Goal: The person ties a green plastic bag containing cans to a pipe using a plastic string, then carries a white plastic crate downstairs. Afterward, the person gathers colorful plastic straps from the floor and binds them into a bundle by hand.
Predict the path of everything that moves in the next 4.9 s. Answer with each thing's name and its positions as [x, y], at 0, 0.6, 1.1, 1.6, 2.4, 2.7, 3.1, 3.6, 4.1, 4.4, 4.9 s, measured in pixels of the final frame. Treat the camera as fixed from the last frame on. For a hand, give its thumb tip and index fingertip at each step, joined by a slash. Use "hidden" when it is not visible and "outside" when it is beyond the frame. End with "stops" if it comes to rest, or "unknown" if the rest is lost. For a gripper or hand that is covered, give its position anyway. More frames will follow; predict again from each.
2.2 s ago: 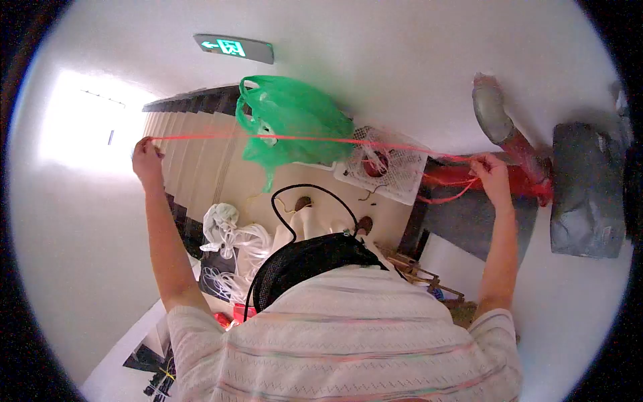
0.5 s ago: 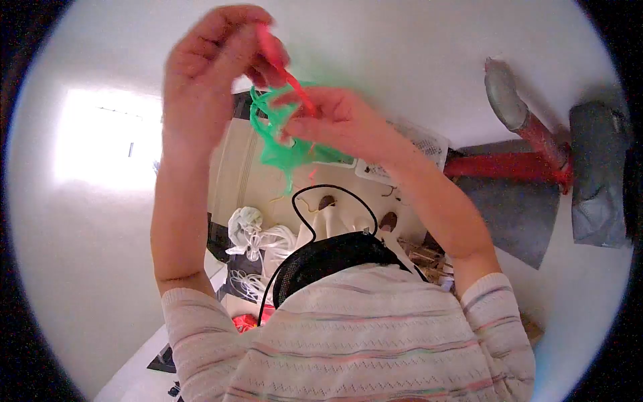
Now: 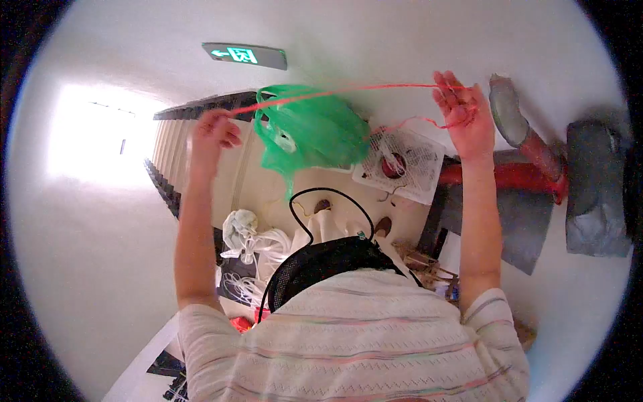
green plastic bag: [309, 129] [324, 126] [382, 144] [477, 203] [493, 183] [484, 180] [479, 183] [473, 183] [492, 211] [483, 212] [474, 194]
red plastic string: [362, 88] [436, 176] [445, 129] [510, 218] [532, 222] hidden hidden hidden [522, 254] [517, 237] [518, 220]
left hand: [226, 117]/[229, 114] [282, 105]/[280, 105] [420, 120]/[427, 108] [522, 182]/[526, 180] [552, 204]/[551, 200] [563, 213]/[562, 206] [554, 214]/[550, 209] [539, 225]/[541, 213] [493, 195]/[494, 190] [397, 168]/[397, 165] [388, 167]/[390, 165]
right hand: [479, 86]/[467, 96] [464, 133]/[452, 140] [427, 126]/[426, 108] [524, 177]/[534, 156] [542, 203]/[547, 196] [534, 208]/[544, 202] [549, 207]/[550, 198] [538, 220]/[536, 214] [563, 246]/[560, 234] [559, 234]/[557, 221] [560, 220]/[560, 211]

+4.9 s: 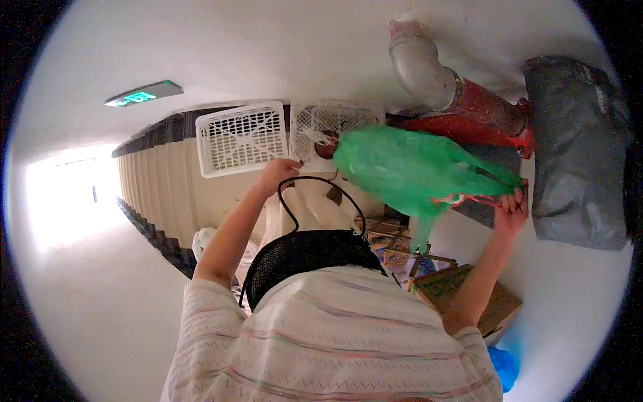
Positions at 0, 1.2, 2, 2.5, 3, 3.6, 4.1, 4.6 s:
green plastic bag: [412, 169] [395, 144] [404, 148] [395, 146] [394, 153] [409, 145] [417, 146] [402, 144]
red plastic string: [467, 199] [416, 129] [424, 133] [413, 150] [427, 138] [433, 121] [443, 120] [449, 150]
left hand: [296, 173]/[300, 167] [448, 70]/[447, 69] [445, 64]/[444, 60] [403, 114]/[405, 115] [418, 136]/[419, 132] [386, 111]/[384, 108] [400, 86]/[399, 90] [440, 149]/[444, 134]
right hand: [524, 194]/[524, 182] [451, 100]/[448, 93] [437, 99]/[434, 102] [416, 119]/[411, 118] [438, 118]/[434, 113] [473, 125]/[468, 120] [479, 131]/[470, 133] [462, 135]/[455, 138]

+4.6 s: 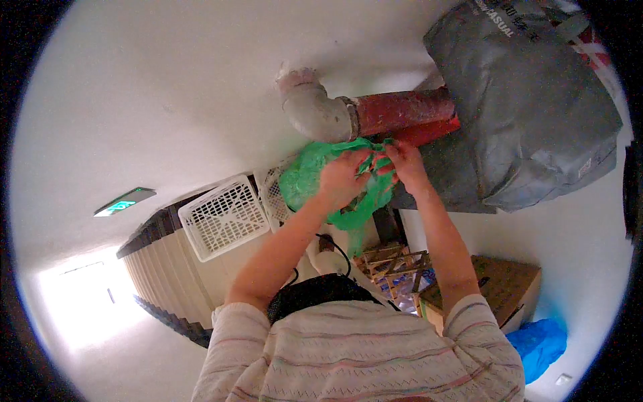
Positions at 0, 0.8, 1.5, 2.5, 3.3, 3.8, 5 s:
green plastic bag: [332, 183] [345, 185] [346, 183] [344, 187] [342, 185] [331, 182] [338, 181]
red plastic string: [380, 167] [368, 146] [365, 163] [357, 158] [361, 158] [338, 159] hidden
left hand: [367, 172]/[366, 156] [350, 155]/[347, 157] [322, 149]/[319, 151] [351, 162]/[351, 164] [344, 159]/[338, 154] [300, 158]/[296, 153] [312, 108]/[322, 104]
right hand: [388, 147]/[385, 152] [394, 152]/[391, 146] [394, 158]/[399, 158] [380, 179]/[377, 176] [379, 151]/[381, 145] [393, 136]/[389, 133] [333, 93]/[330, 89]

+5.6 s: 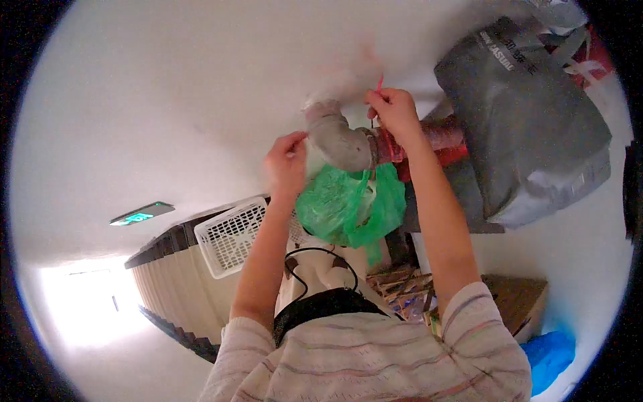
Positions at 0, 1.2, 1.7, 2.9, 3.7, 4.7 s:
green plastic bag: [352, 204] [351, 212] [345, 208] [354, 205] [360, 205] [370, 206]
red plastic string: [375, 116] [347, 122] [335, 136] [347, 141] [352, 138] [357, 142]
left hand: [304, 144]/[302, 134] [361, 155]/[361, 155] [349, 146]/[353, 138] [308, 167]/[313, 170] [331, 146]/[337, 143] [363, 169]/[367, 169]
right hand: [367, 97]/[366, 105] [307, 67]/[300, 54] [357, 142]/[352, 144] [382, 103]/[388, 103] [354, 123]/[348, 120] [373, 119]/[374, 112]

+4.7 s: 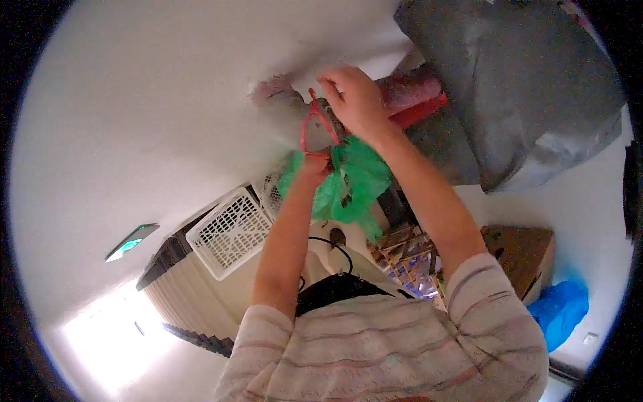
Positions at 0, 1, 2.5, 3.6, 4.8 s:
green plastic bag: [345, 183] [343, 190] [328, 194] [322, 198] [328, 195]
red plastic string: [315, 116] [312, 116] [334, 118] [328, 121] [335, 119]
left hand: [332, 141]/[337, 139] [338, 151]/[340, 145] [312, 99]/[303, 94] [313, 96]/[316, 97] [295, 76]/[305, 87]
right hand: [324, 87]/[323, 79] [352, 144]/[345, 142] [340, 89]/[335, 91] [327, 86]/[328, 87] [375, 119]/[377, 124]

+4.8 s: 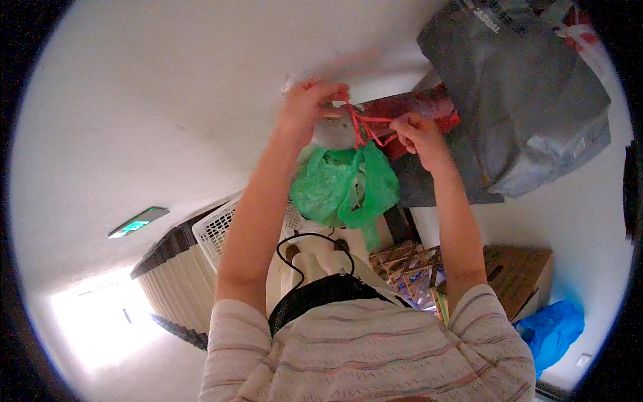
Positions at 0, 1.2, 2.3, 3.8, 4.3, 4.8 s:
left hand: [333, 79]/[340, 90] [353, 107]/[352, 104] [331, 117]/[331, 114] [352, 105]/[355, 99] [340, 119]/[332, 118] [285, 205]/[287, 206]
right hand: [395, 125]/[396, 131] [362, 120]/[363, 120] [382, 107]/[380, 107] [362, 112]/[360, 107] [379, 107]/[380, 105] [380, 191]/[378, 186]

